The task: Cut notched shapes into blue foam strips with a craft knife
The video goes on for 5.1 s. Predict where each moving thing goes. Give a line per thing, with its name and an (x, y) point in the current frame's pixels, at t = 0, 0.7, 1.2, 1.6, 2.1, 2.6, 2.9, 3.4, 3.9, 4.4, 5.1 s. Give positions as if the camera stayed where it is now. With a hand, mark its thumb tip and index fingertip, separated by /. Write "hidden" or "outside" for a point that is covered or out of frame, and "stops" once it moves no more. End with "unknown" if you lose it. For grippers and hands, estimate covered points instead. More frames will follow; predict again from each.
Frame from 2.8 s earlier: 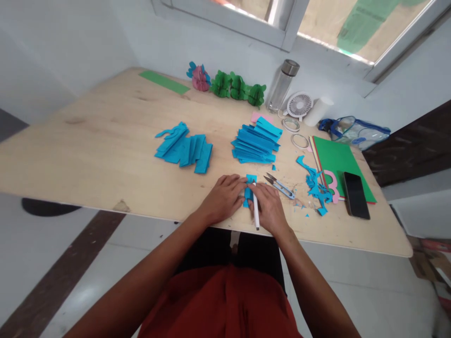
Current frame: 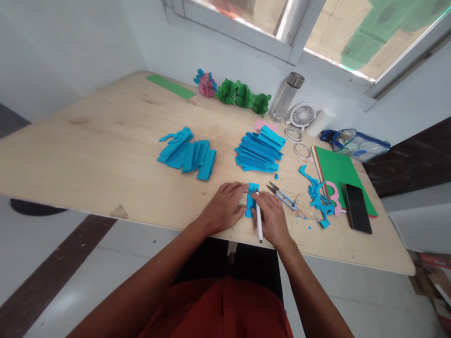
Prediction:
white pen-shaped craft tool: (259, 219) (259, 219) (267, 216) (272, 188) stops
left hand: (243, 207)/(251, 190) (245, 209)/(252, 196) (245, 210)/(250, 198) (245, 210)/(250, 199) (246, 210)/(250, 199) (246, 210)/(250, 200) (246, 209)/(250, 200) (246, 210)/(251, 199) (246, 209)/(252, 195) stops
right hand: (254, 209)/(249, 193) (253, 209)/(249, 195) (256, 204)/(252, 192) (258, 182)/(256, 182) (257, 183)/(255, 184) stops

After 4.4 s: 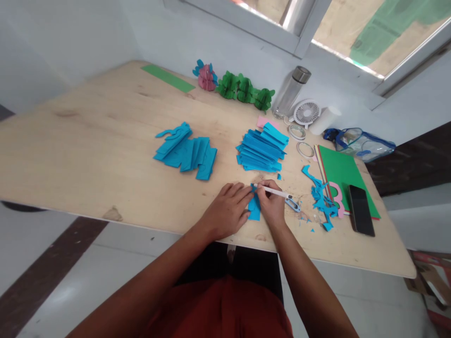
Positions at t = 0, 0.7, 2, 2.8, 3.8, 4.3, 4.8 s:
white pen-shaped craft tool: (273, 192) (274, 191) (273, 192) (275, 193) (279, 199) (280, 202) (281, 205)
right hand: (259, 185)/(258, 188) (259, 186)/(258, 187) (260, 188)/(258, 189) (262, 189)/(260, 191) (264, 194)/(263, 195) (265, 195)/(263, 197) (267, 198)/(264, 200)

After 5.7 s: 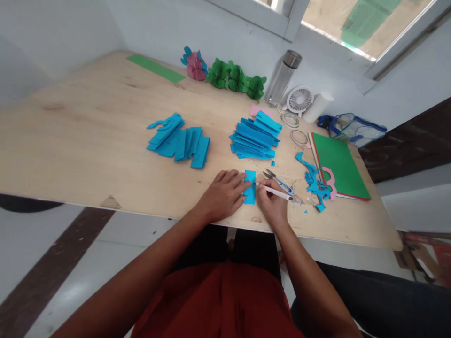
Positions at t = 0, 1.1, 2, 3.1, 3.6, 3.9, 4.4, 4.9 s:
white pen-shaped craft tool: (275, 192) (274, 195) (277, 197) (278, 201) (278, 203) (278, 204) (271, 212) (268, 212)
right hand: (260, 185)/(259, 188) (259, 189)/(257, 192) (261, 191)/(260, 194) (262, 195)/(261, 198) (263, 197)/(261, 200) (263, 198)/(261, 200) (253, 206)/(251, 209) (253, 206)/(249, 209)

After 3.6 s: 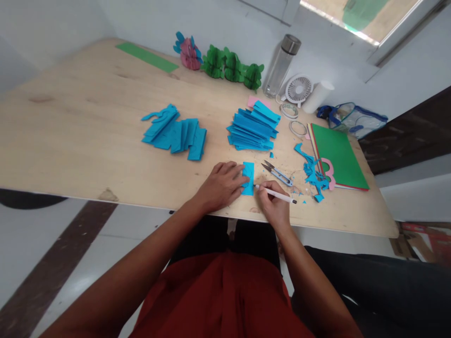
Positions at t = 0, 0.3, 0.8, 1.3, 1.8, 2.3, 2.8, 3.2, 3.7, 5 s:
white pen-shaped craft tool: (276, 193) (276, 194) (269, 203) (266, 202) (266, 204) (267, 204) (267, 204) (269, 204) (272, 202) (276, 199)
right hand: (261, 188)/(259, 191) (261, 188)/(259, 191) (252, 197)/(249, 200) (251, 197)/(247, 200) (250, 197)/(246, 200) (251, 197)/(247, 200) (252, 197)/(248, 200) (253, 197)/(250, 200) (256, 196)/(254, 199) (262, 192)/(259, 195)

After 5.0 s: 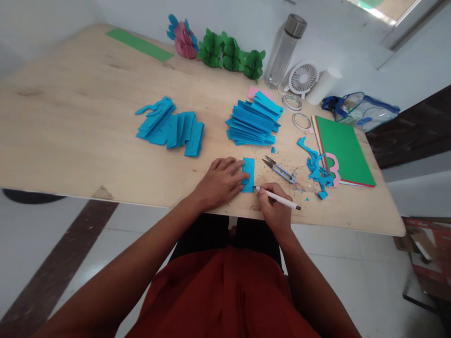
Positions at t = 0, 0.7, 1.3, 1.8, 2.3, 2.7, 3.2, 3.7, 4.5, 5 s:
white pen-shaped craft tool: (278, 197) (278, 195) (280, 194) (262, 203) (262, 203) (272, 188) (268, 186) (266, 186) (267, 188) (269, 189)
right hand: (262, 190)/(260, 193) (262, 186)/(259, 189) (264, 183)/(259, 179) (252, 189)/(246, 179) (253, 190)/(246, 179) (255, 181)/(252, 178) (251, 179)/(251, 182) (250, 179)/(249, 182) (252, 180)/(250, 183) (254, 182)/(253, 184)

